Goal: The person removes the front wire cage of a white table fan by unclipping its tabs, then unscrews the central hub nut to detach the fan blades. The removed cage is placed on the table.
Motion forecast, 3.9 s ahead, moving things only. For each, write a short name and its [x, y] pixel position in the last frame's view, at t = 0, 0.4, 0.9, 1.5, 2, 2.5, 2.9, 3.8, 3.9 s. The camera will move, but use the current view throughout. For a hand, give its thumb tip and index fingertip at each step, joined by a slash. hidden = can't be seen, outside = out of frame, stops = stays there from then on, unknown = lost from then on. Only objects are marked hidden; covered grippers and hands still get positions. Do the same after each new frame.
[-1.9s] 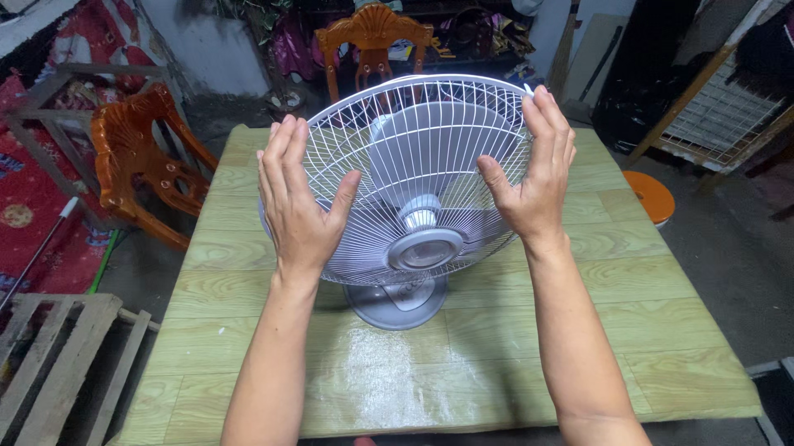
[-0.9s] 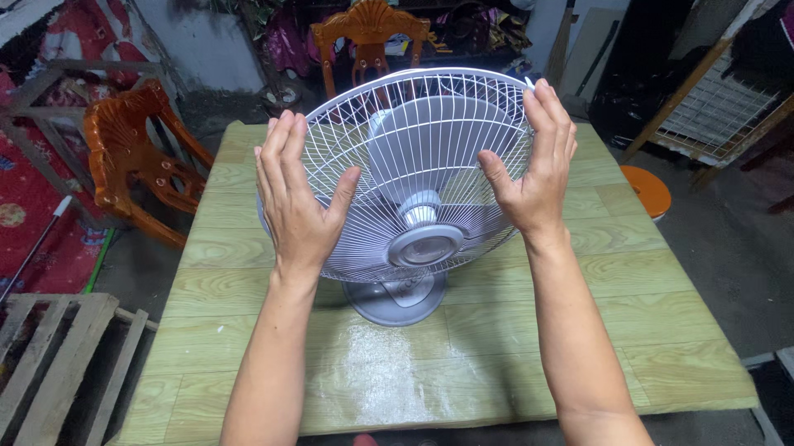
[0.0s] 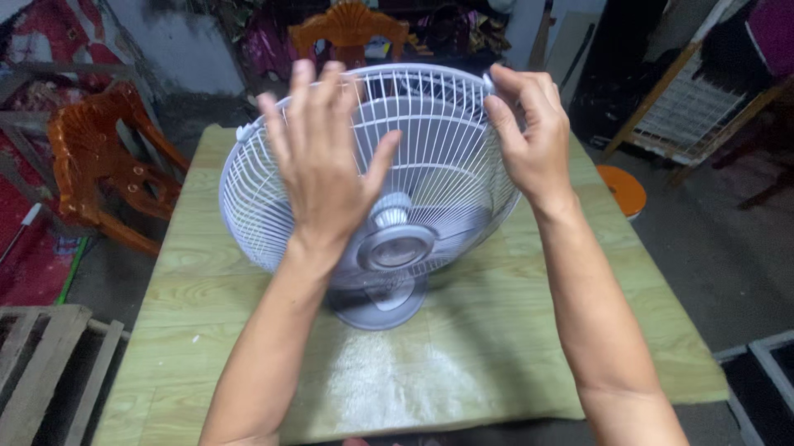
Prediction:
white wire front fan cage: [378, 192] [386, 186] [387, 184] [385, 186] [392, 183] stops
left hand: [402, 130]/[351, 77] [477, 86]/[467, 70] [478, 83]/[471, 75] [482, 80]/[470, 71] [482, 79]/[475, 71] [480, 75]/[471, 68] [482, 74]/[471, 65] [483, 73]/[472, 57] [480, 75]/[471, 50]
right hand: [488, 102]/[496, 73] [489, 93]/[488, 77] [484, 93]/[484, 83] [485, 71]/[494, 83] [495, 73]/[501, 93] [500, 87]/[494, 66] [494, 88]/[487, 73] [477, 32]/[470, 75] [468, 29]/[462, 78]

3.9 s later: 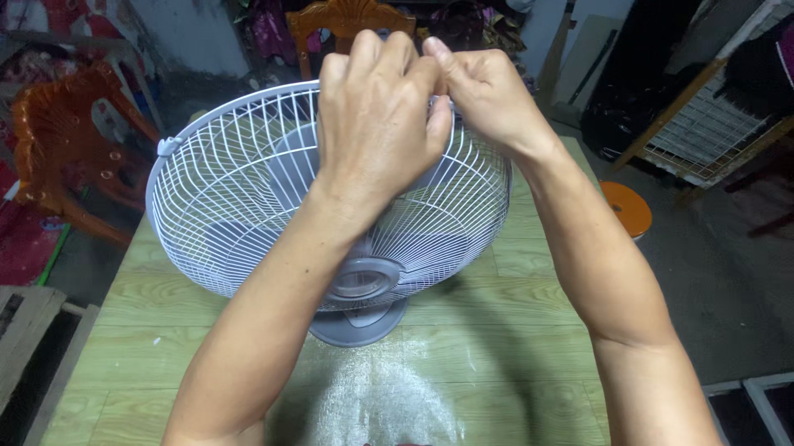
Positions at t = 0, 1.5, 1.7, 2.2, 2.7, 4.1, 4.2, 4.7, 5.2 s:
white wire front fan cage: [337, 209] [349, 204] [348, 204] [343, 207] [336, 203] [309, 200] [305, 198] [321, 199] [315, 202]
left hand: [440, 101]/[430, 71] [444, 104]/[429, 89] [442, 106]/[434, 97] [444, 108]/[434, 99] [433, 97]/[424, 90] [439, 239]/[449, 206] [447, 249]/[462, 217] [498, 233]/[498, 198] [495, 236]/[504, 201]
right hand: [432, 43]/[427, 97] [440, 25]/[443, 103] [449, 20]/[457, 108] [462, 13]/[452, 103] [485, 3]/[469, 87] [501, 221]/[490, 220] [493, 225]/[482, 227] [490, 249]/[487, 220] [480, 252]/[483, 240]

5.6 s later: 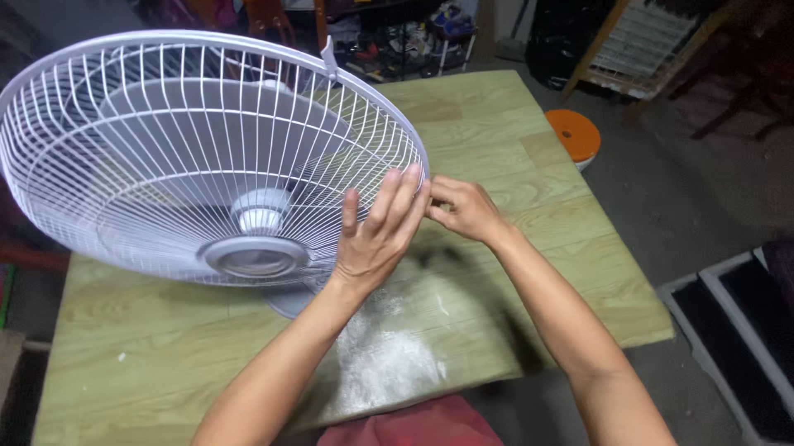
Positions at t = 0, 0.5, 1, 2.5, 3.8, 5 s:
white wire front fan cage: [228, 182] [240, 200] [266, 216] [256, 197] [260, 205] [252, 207]
left hand: [412, 211]/[422, 181] [420, 224]/[416, 223] [431, 212]/[428, 209] [412, 221]/[408, 220] stops
right hand: [427, 212]/[421, 196] [429, 223]/[423, 209] [427, 221]/[421, 211] [420, 225]/[419, 211] [422, 226]/[425, 213] [412, 221]/[421, 235]

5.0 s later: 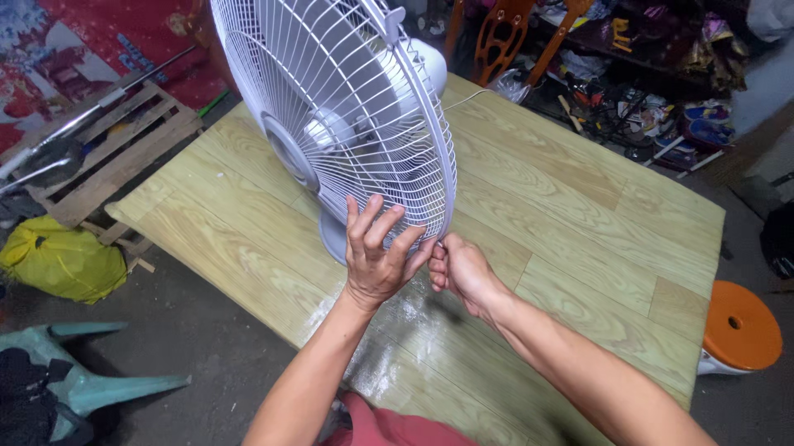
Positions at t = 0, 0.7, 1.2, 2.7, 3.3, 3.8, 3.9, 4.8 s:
white wire front fan cage: [323, 124] [320, 126] [323, 125] [301, 116] [322, 126] [323, 125] [316, 120] [235, 92]
left hand: [432, 237]/[419, 227] [432, 235]/[420, 223] [434, 235]/[424, 224] outside outside/[228, 0] [223, 11]/[222, 36] [223, 13]/[218, 44] [228, 41]/[224, 65]
right hand: [444, 238]/[440, 255] [445, 242]/[435, 256] [461, 231]/[451, 242] [426, 40]/[422, 21] outside outside outside [189, 13]/outside

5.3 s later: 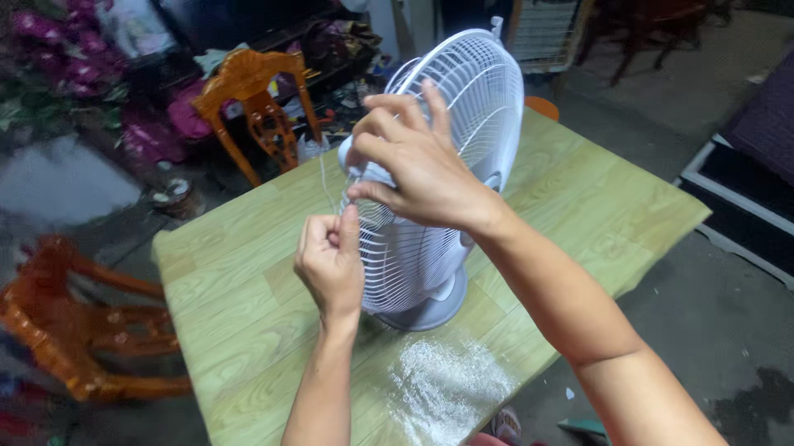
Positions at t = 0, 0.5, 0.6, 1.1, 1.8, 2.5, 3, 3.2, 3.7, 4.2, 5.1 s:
white wire front fan cage: [449, 186] [446, 186] [446, 186] [443, 184] [452, 184] [448, 186] [441, 174] [443, 174] [427, 178] [429, 177] [430, 192]
left hand: [354, 207]/[346, 234] [352, 206]/[343, 235] [351, 208]/[342, 236] [352, 210]/[343, 238] [349, 210]/[341, 238] [328, 203]/[322, 231] [308, 207]/[305, 228] [281, 257]/[281, 252] [311, 306]/[328, 301] [331, 299]/[336, 294] [343, 307]/[340, 298]
right hand: [351, 198]/[357, 168] [344, 181]/[358, 127] [343, 178]/[382, 102] [347, 175]/[375, 123] [382, 202]/[403, 131] [408, 166]/[417, 115] [363, 122]/[356, 120] [357, 121]/[350, 121] [349, 122]/[346, 125] [357, 125]/[347, 127] [343, 134]/[343, 136]

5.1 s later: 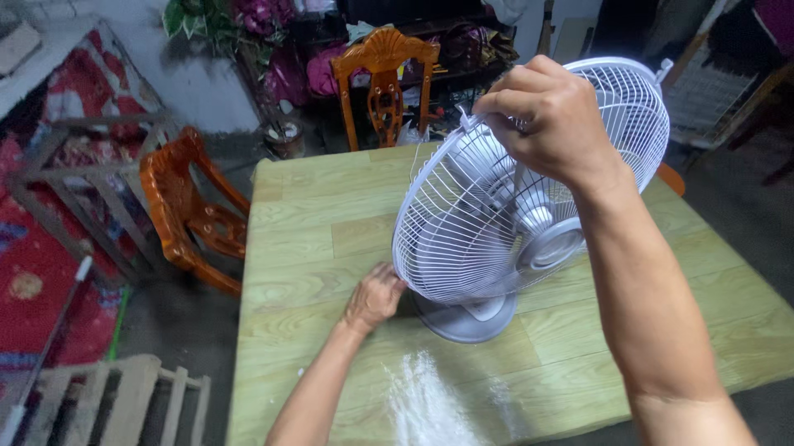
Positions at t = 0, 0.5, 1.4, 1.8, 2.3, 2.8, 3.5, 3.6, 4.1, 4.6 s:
left hand: [404, 279]/[403, 271] [405, 280]/[404, 279] [385, 260]/[403, 283] [401, 273]/[404, 284] [384, 258]/[389, 270] [402, 280]/[385, 253] [398, 277]/[387, 251] [398, 277]/[388, 251] [372, 267]/[382, 242] [421, 260]/[383, 239]
right hand: [484, 111]/[484, 112] [482, 113]/[474, 110] [482, 112]/[474, 109] [486, 114]/[481, 113] [489, 118]/[481, 114] [491, 112]/[483, 115] [494, 111]/[488, 115] [496, 109]/[489, 112] [506, 107]/[488, 111] [503, 109]/[489, 108]

